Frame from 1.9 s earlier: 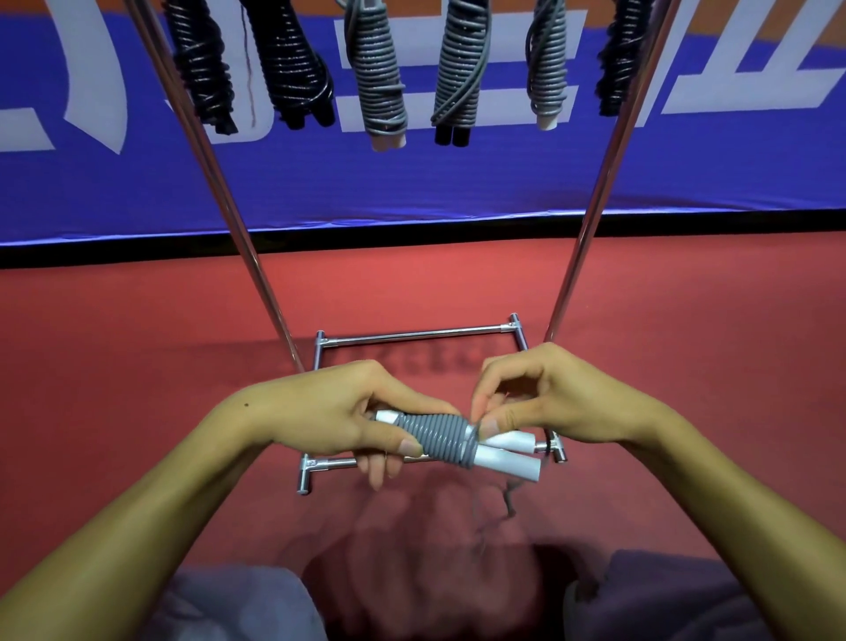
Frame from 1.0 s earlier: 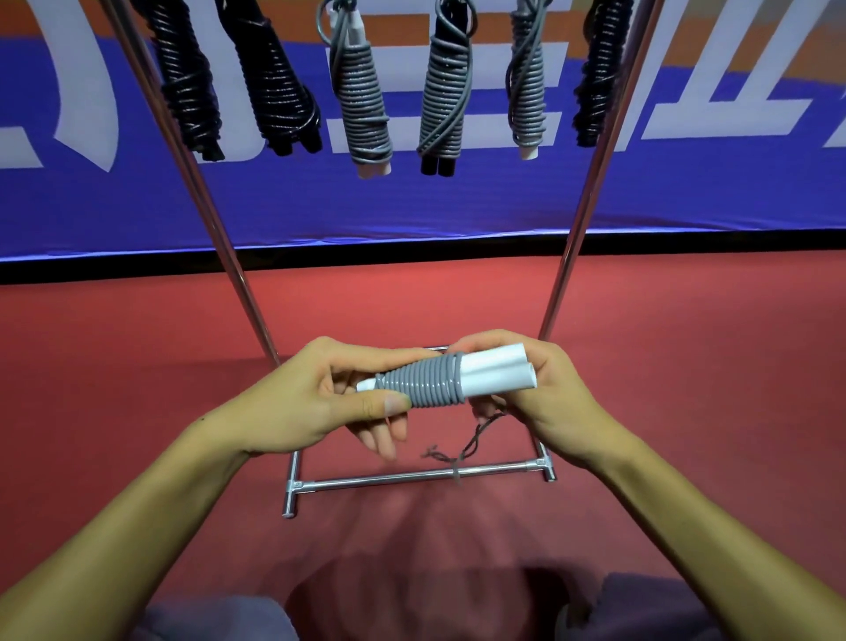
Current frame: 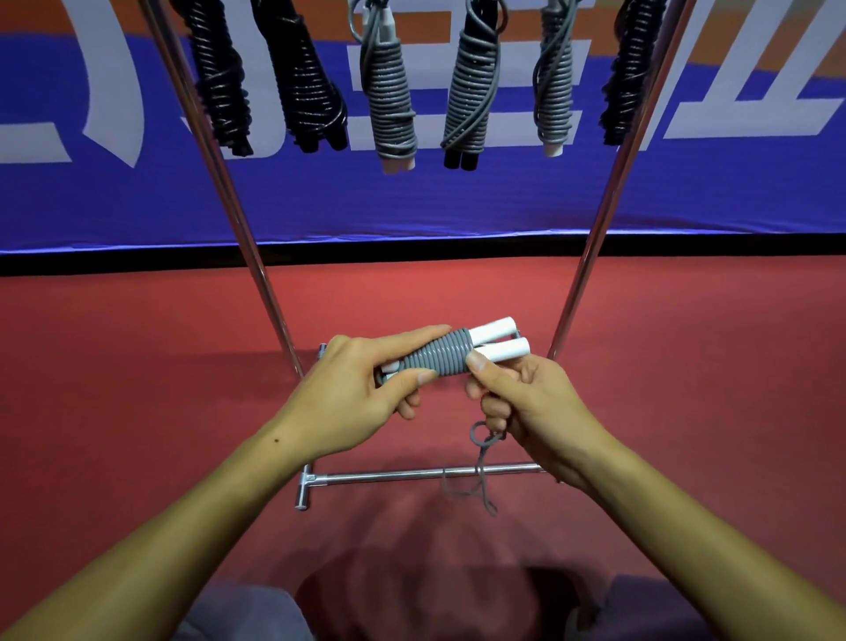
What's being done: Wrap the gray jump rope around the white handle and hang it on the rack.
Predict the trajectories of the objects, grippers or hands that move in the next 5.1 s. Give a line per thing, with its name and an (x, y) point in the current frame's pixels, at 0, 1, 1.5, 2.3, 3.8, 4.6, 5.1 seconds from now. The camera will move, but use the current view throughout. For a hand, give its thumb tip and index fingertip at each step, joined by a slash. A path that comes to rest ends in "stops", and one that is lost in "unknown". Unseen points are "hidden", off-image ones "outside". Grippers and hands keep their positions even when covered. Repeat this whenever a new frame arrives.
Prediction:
gray jump rope with white handles: (452, 353) (442, 343) (445, 359) (451, 415) (462, 369) (459, 349) (452, 338)
left hand: (424, 369)/(446, 319) (417, 359)/(436, 310) (426, 374)/(448, 327) (422, 417)/(440, 413) (419, 381)/(445, 345) (432, 366)/(447, 333) (423, 355)/(441, 324)
right hand: (467, 363)/(469, 377) (485, 372)/(477, 389) (493, 395)/(504, 389) (476, 418)/(483, 402) (488, 367)/(481, 346) (478, 352)/(478, 374) (476, 363)/(477, 358)

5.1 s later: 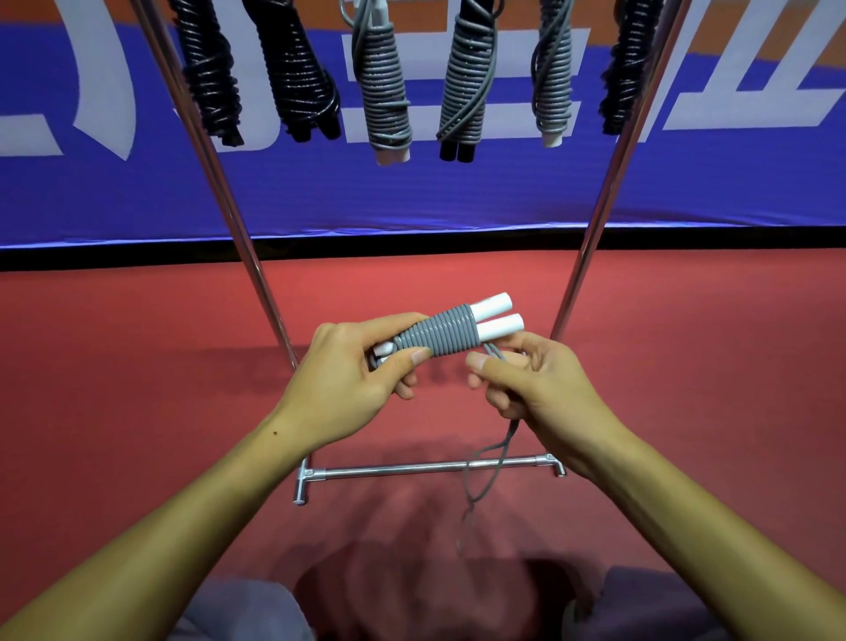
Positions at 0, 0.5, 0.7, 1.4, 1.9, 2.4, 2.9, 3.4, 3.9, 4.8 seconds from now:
gray jump rope with white handles: (448, 332) (451, 342) (452, 344) (446, 384) (445, 425) (453, 436) (457, 413) (452, 347) (452, 334) (447, 325)
left hand: (418, 349)/(437, 318) (422, 354)/(438, 329) (425, 355)/(440, 333) (418, 391)/(439, 383) (413, 423)/(448, 413) (413, 438)/(451, 417) (409, 414)/(447, 386) (406, 363)/(435, 341) (410, 349)/(434, 327) (418, 344)/(431, 310)
right hand: (473, 357)/(474, 352) (493, 353)/(472, 380) (497, 352)/(489, 404) (481, 394)/(498, 377) (482, 422)/(484, 408) (490, 418)/(489, 412) (489, 367)/(495, 379) (495, 356)/(481, 331) (492, 352)/(484, 351) (483, 351)/(477, 351)

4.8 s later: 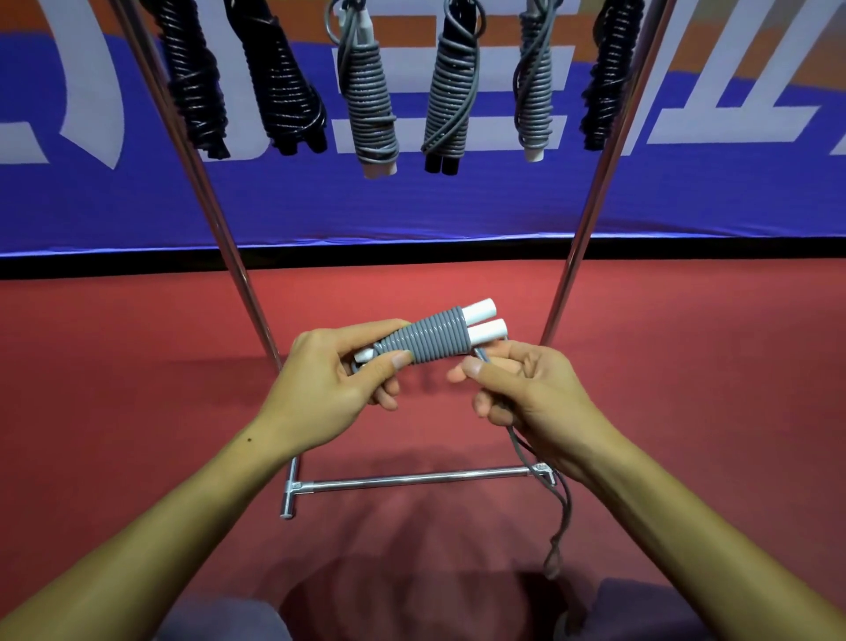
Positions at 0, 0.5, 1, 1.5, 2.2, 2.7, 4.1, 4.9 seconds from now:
gray jump rope with white handles: (432, 337) (429, 350) (427, 370) (419, 443) (442, 461) (444, 454) (416, 337) (420, 376)
left hand: (404, 356)/(417, 323) (402, 361)/(418, 338) (403, 377)/(420, 357) (387, 439)/(418, 431) (387, 456)/(434, 434) (392, 442)/(433, 418) (394, 353)/(410, 326) (399, 385)/(416, 366)
right hand: (469, 363)/(463, 363) (478, 365)/(469, 383) (488, 393)/(498, 396) (453, 460)/(468, 434) (491, 440)/(491, 428) (482, 423)/(484, 426) (483, 363)/(483, 370) (475, 389)/(494, 386)

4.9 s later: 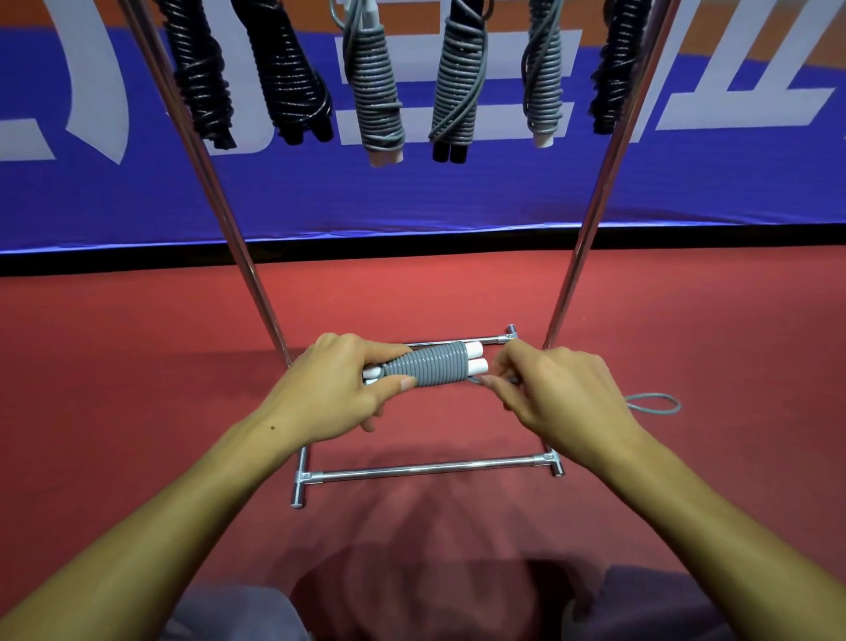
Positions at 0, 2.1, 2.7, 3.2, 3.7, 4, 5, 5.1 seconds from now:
gray jump rope with white handles: (428, 365) (448, 352) (456, 335) (446, 338) (451, 357) (449, 368) (438, 428) (433, 430)
left hand: (408, 374)/(424, 355) (400, 375)/(422, 354) (424, 356)/(434, 323) (413, 349)/(429, 326) (431, 366)/(450, 360) (429, 373)/(441, 366) (415, 423)/(438, 418) (409, 425)/(435, 419)
right hand: (484, 377)/(502, 374) (513, 345)/(491, 322) (502, 324)/(496, 344) (499, 352)/(491, 360) (515, 382)/(516, 382) (509, 370)/(527, 371) (499, 435)/(501, 416) (501, 428)/(505, 410)

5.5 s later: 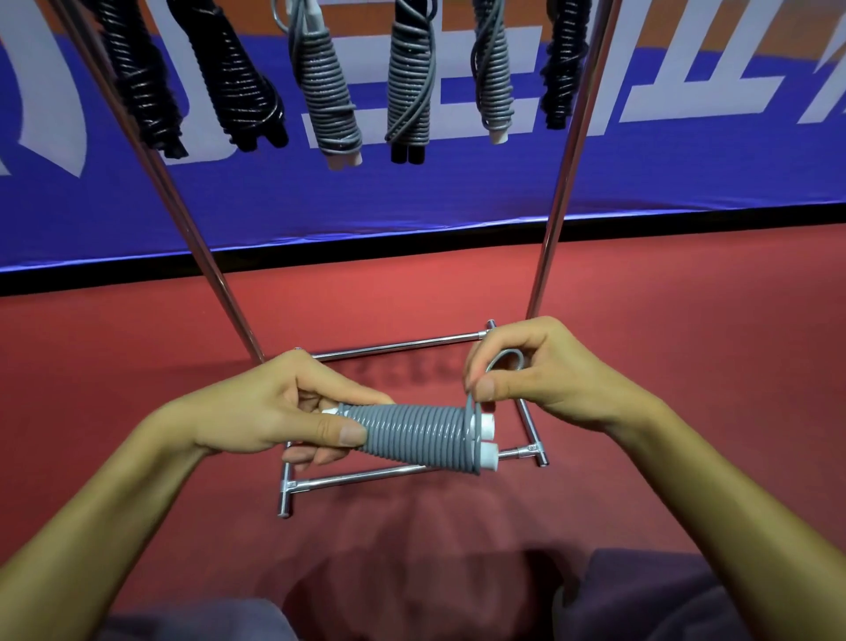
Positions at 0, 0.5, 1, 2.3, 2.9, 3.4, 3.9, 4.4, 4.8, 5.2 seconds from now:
gray jump rope with white handles: (414, 435) (449, 318) (461, 297) (465, 336) (398, 346) (428, 396) (434, 386) (426, 382) (432, 383) (443, 387)
left hand: (363, 434)/(406, 407) (411, 353)/(425, 372) (435, 331)/(461, 348) (418, 346)/(400, 347) (376, 345)/(355, 343) (413, 374)/(403, 349) (394, 343)/(391, 333) (398, 322)/(402, 322) (398, 342)/(408, 335) (419, 353)/(417, 349)
right hand: (464, 392)/(472, 386) (476, 294)/(458, 303) (456, 311)/(441, 324) (447, 345)/(423, 313) (446, 343)/(457, 330) (422, 365)/(422, 367) (439, 345)/(437, 351) (428, 360)/(428, 352) (431, 352)/(430, 344) (444, 350)/(446, 350)

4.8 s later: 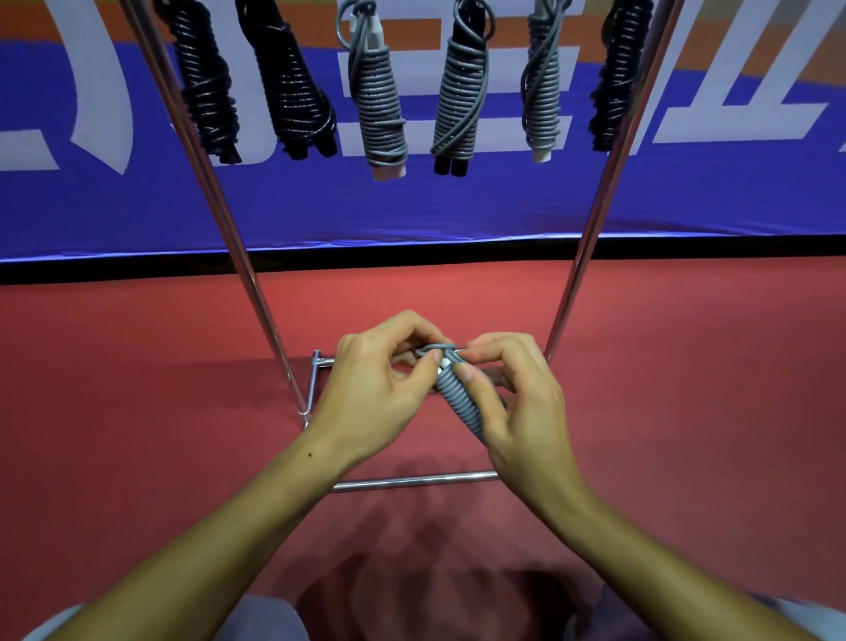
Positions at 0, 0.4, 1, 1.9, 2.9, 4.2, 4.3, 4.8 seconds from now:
gray jump rope with white handles: (467, 398) (478, 403) (477, 402) (472, 401) (487, 460) (477, 386) (492, 377) (523, 361)
left hand: (434, 354)/(445, 348) (456, 367)/(454, 363) (448, 372)/(443, 374) (433, 365)/(436, 362) (449, 420)/(440, 419) (455, 325)/(453, 334) (469, 318)/(470, 324) (505, 305)/(511, 298)
right hand: (467, 366)/(468, 359) (479, 366)/(482, 365) (474, 370)/(478, 366) (469, 374)/(458, 366) (455, 436)/(471, 411) (465, 344)/(469, 355) (485, 330)/(483, 340) (527, 308)/(521, 309)

